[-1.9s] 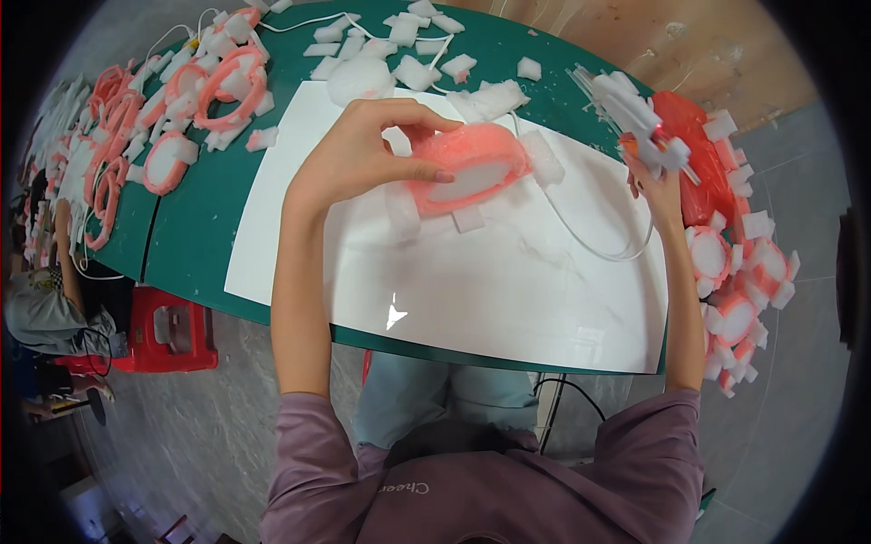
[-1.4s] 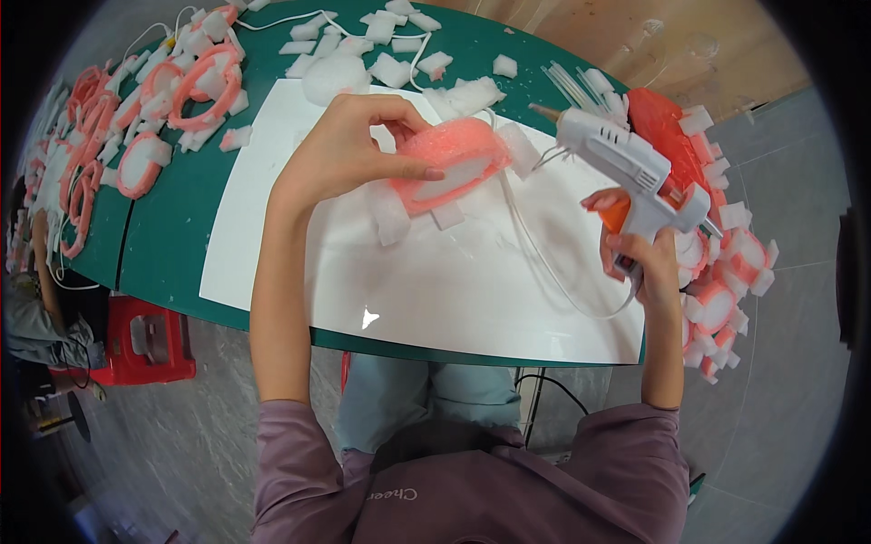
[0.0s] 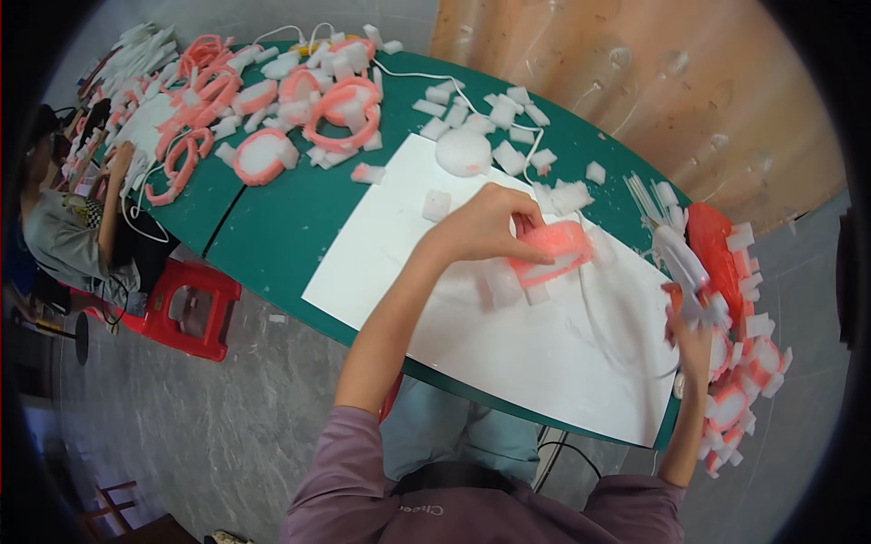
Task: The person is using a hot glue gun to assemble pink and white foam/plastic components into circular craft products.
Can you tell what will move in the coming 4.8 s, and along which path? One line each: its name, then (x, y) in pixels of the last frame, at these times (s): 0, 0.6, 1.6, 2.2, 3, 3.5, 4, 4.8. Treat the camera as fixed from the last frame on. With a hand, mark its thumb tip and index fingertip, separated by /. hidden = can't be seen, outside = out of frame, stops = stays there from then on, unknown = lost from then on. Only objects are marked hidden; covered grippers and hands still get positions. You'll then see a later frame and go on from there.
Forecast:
pink foam ring with white disc and tabs: (551, 253) (553, 255) (555, 251) (547, 258) (539, 264) stops
white hot glue gun: (685, 269) (630, 230) stops
small white foam block: hidden hidden (582, 123) (588, 242) (576, 249) (576, 248) (567, 250) (562, 256)
left hand: (540, 260)/(533, 236) (545, 264)/(538, 242) (550, 261)/(539, 237) (546, 269)/(534, 244) (546, 276)/(530, 249) (547, 275)/(541, 239) (531, 279)/(570, 232) (530, 279)/(561, 238)
right hand: (663, 315)/(667, 297) (581, 136)/(563, 113) (574, 122)/(571, 96) (587, 266)/(597, 234) (574, 277)/(581, 246) (572, 275)/(576, 245) (564, 279)/(571, 247) (583, 282)/(571, 248)

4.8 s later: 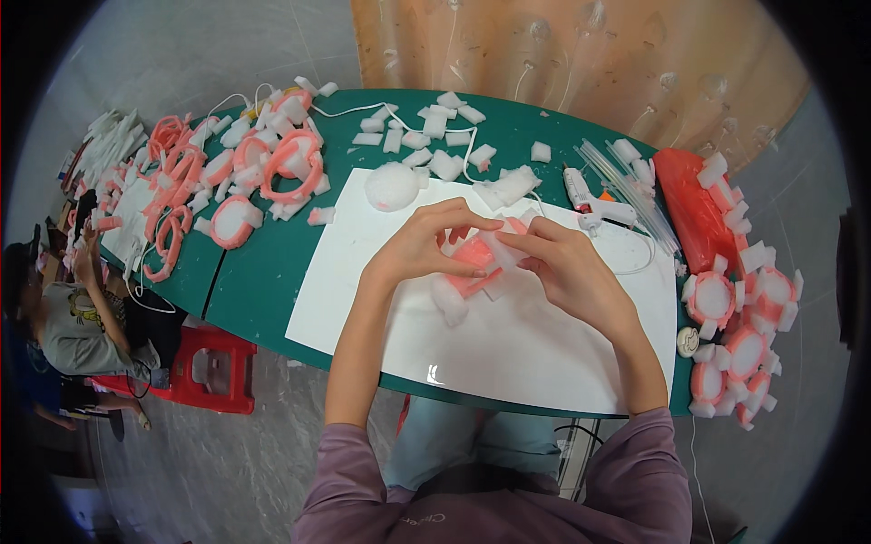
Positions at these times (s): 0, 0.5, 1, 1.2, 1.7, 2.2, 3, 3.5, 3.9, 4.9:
small white foam block: (501, 246) (503, 245) (507, 245) (512, 244) (511, 241) (511, 243) (517, 241) (520, 239) (518, 237) (506, 247)
left hand: (477, 276)/(498, 228) (477, 271)/(495, 227) (485, 269)/(502, 230) (490, 269)/(508, 231) (484, 267)/(503, 229) (486, 267)/(504, 228) (495, 265)/(512, 228) (507, 269)/(515, 232) (507, 267)/(517, 228) (485, 268)/(503, 230)
right hand: (529, 266)/(504, 236) (530, 264)/(508, 237) (531, 263)/(521, 243) (541, 265)/(534, 251) (535, 260)/(530, 245) (534, 262)/(526, 238) (533, 236)/(534, 232) (540, 235)/(541, 231) (541, 232)/(538, 229) (530, 245)/(524, 238)

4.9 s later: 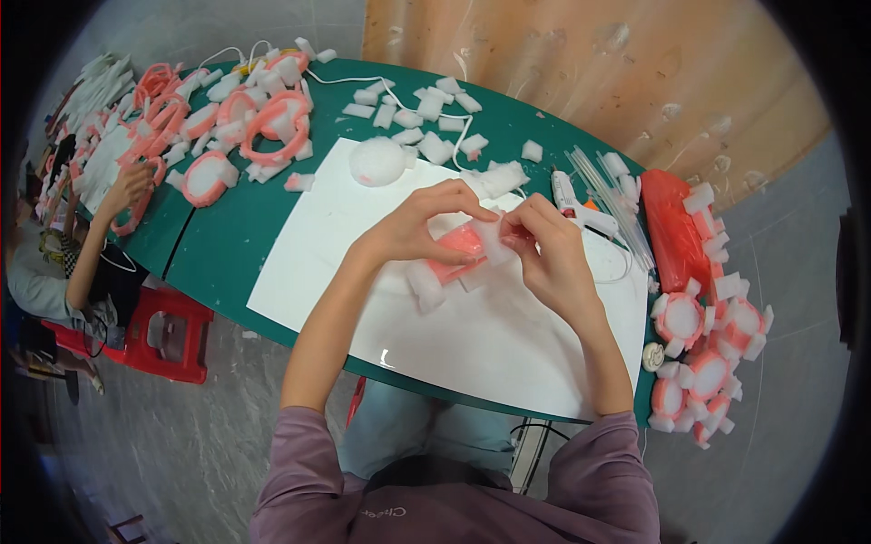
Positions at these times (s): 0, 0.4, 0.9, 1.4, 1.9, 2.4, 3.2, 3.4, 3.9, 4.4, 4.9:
right hand: (516, 240)/(512, 232) (517, 240)/(510, 229) (517, 241)/(511, 232) (519, 247)/(510, 230) (525, 254)/(520, 236) (511, 256)/(515, 238) (495, 258)/(516, 244) (497, 253)/(514, 237) (502, 247)/(515, 239) (499, 248)/(512, 229) (506, 242)/(513, 231)

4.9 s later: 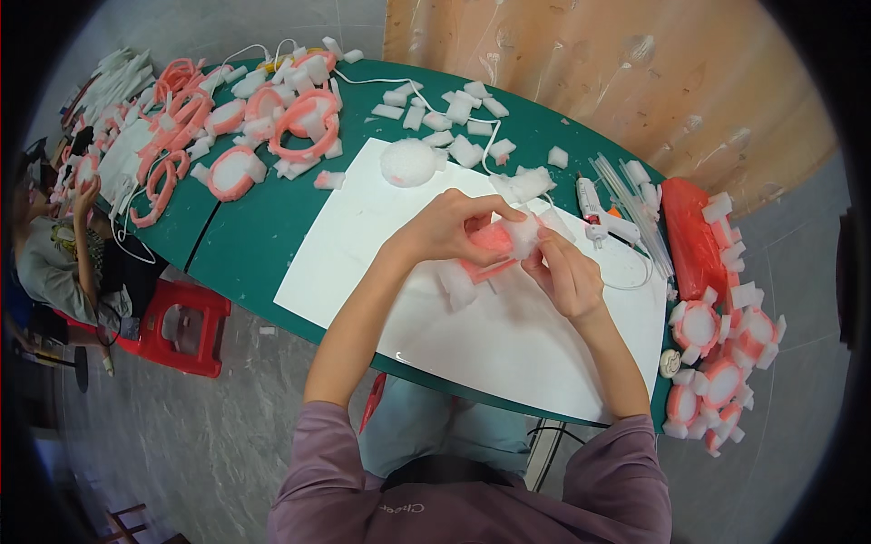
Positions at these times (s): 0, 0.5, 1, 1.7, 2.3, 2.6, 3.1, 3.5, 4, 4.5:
left hand: (498, 258)/(515, 222) (496, 260)/(516, 223) (496, 257)/(523, 224) (494, 260)/(517, 230) (484, 257)/(508, 228) (479, 256)/(503, 226) (471, 256)/(494, 224) (478, 260)/(493, 223) (480, 244)/(506, 222) (480, 199)/(512, 210)
right hand: (536, 246)/(545, 235) (545, 247)/(535, 233) (546, 241)/(544, 232) (547, 242)/(541, 235) (646, 211)/(652, 211) (743, 222)/(752, 217) (792, 270)/(802, 269) (741, 228)/(743, 213) (700, 212)/(702, 193) (539, 260)/(530, 223)

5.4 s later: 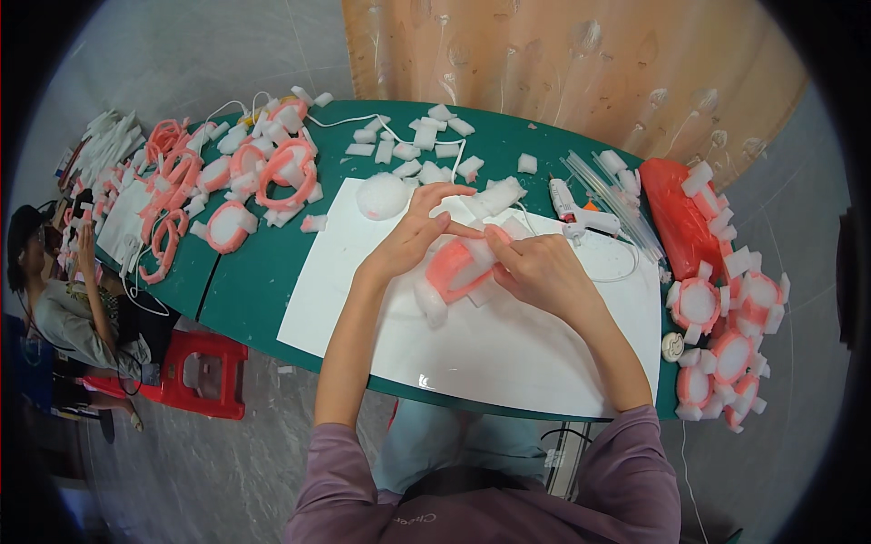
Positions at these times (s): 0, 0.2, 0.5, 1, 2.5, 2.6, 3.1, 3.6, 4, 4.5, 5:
pink foam ring with white disc and tabs: (465, 265) (464, 265) (435, 278) (374, 318) (471, 273) (459, 274) (725, 162) (764, 235) (753, 238) (717, 205) (732, 218)
small white foam block: (479, 250) (478, 250) (488, 254) (490, 243) (479, 272) (462, 275) (711, 153) (726, 217) hidden hidden hidden
left hand: (452, 217)/(476, 210) (454, 221)/(477, 234) (463, 240)/(483, 240) (465, 228)/(482, 236) (415, 236)/(460, 247) (402, 238)/(446, 240) (300, 204)/(329, 170) (312, 202)/(340, 174) (310, 203)/(338, 173) (391, 189)/(397, 178) (242, 223)/(203, 222)
right hand: (503, 266)/(493, 233) (503, 269)/(494, 236) (509, 277)/(493, 225) (520, 251)/(494, 218) (501, 278)/(488, 244) (492, 283)/(486, 252) (670, 161)/(682, 152) (743, 212)/(734, 207) (742, 217)/(732, 214) (715, 189)/(707, 188) (716, 178)/(711, 170)

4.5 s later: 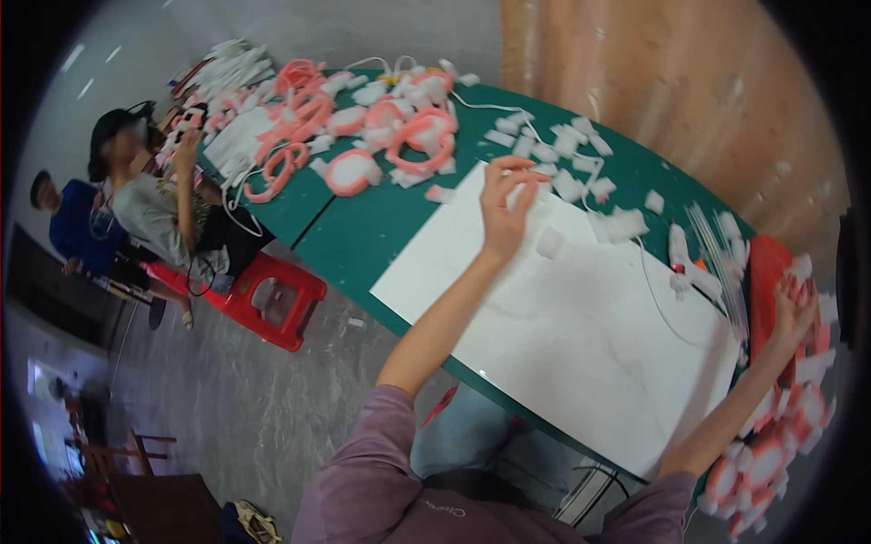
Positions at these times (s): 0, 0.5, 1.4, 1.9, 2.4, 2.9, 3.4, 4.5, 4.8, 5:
pink foam ring with white disc and tabs: (808, 302) (819, 318) stops
white hot glue gun: (685, 261) (685, 261) (685, 261) (685, 261) (685, 261) (685, 261) (685, 261) (709, 225) (677, 229) (671, 229)
pink foam ring with white disc and tabs: (350, 171) (351, 169) (524, 132) (622, 193) (594, 167) (559, 157) (546, 154) (578, 173) (586, 180) (588, 183)
left hand: (530, 185)/(537, 177) (366, 173)/(326, 161) (506, 176)/(506, 131) (605, 198)/(601, 157) (570, 180)/(573, 167) (545, 172)/(546, 158) (533, 172)/(534, 166) (576, 198)/(554, 189) (575, 209)/(560, 191) (571, 206)/(561, 192)
right hand: (809, 286)/(802, 282) (813, 274)/(811, 265) unknown

